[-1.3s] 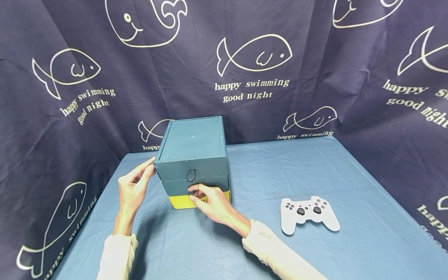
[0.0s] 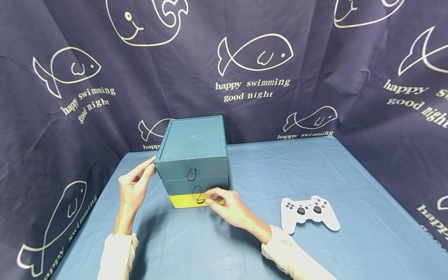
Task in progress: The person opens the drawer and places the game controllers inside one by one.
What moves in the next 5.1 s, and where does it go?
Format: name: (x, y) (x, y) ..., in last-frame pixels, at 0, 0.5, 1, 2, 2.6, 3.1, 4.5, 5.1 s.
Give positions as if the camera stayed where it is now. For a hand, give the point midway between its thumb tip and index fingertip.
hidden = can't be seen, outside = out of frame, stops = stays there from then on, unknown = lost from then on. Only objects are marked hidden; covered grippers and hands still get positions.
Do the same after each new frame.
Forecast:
yellow drawer with black loop pull: (197, 200) (197, 200) (197, 200) (198, 200) (199, 203) (199, 206) (200, 217) (200, 221)
right hand: (209, 201) (207, 205) (203, 206) (203, 209) (203, 216) (203, 223) (205, 250) (205, 261)

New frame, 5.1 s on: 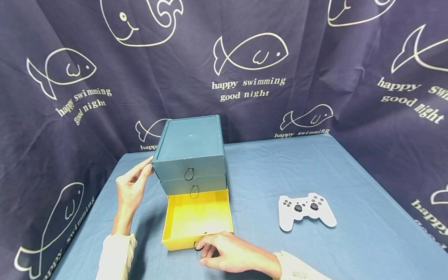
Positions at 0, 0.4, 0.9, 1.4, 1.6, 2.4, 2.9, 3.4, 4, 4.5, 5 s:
right hand: (203, 259) (203, 262) (202, 267) (210, 263) (221, 259) (294, 214) (330, 205) (331, 207) (325, 208) stops

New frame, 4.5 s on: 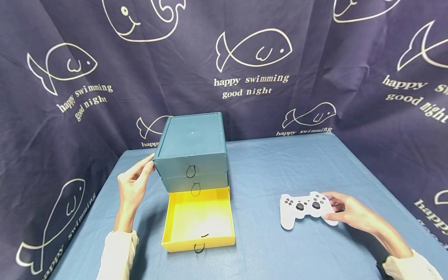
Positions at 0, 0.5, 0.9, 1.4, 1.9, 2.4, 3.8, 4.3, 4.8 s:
white game controller: (308, 206) (308, 206) (302, 206) (294, 203) (280, 201) (263, 200) (218, 205) (210, 207) (201, 209)
right hand: (327, 208) (327, 208) (320, 208) (312, 205) (300, 204) (284, 202) (241, 207) (233, 209) (224, 209)

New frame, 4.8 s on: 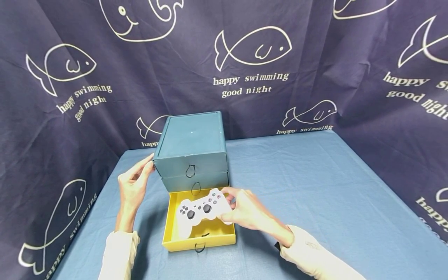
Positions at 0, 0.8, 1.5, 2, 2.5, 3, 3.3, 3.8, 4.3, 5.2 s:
white game controller: (201, 208) (199, 210) (198, 211) (196, 217) stops
right hand: (224, 209) (220, 208) (219, 208) (219, 209) (218, 220) (208, 248) (205, 255) (202, 257) (201, 257) (200, 244)

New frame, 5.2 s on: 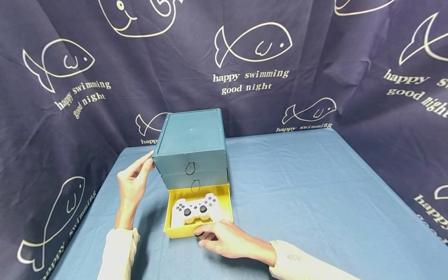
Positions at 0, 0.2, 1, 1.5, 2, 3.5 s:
yellow drawer with black loop pull: (198, 215) (199, 216) (198, 209) (198, 202) (198, 198) (195, 194)
right hand: (200, 242) (201, 240) (200, 226) (200, 216) (200, 208) (199, 200)

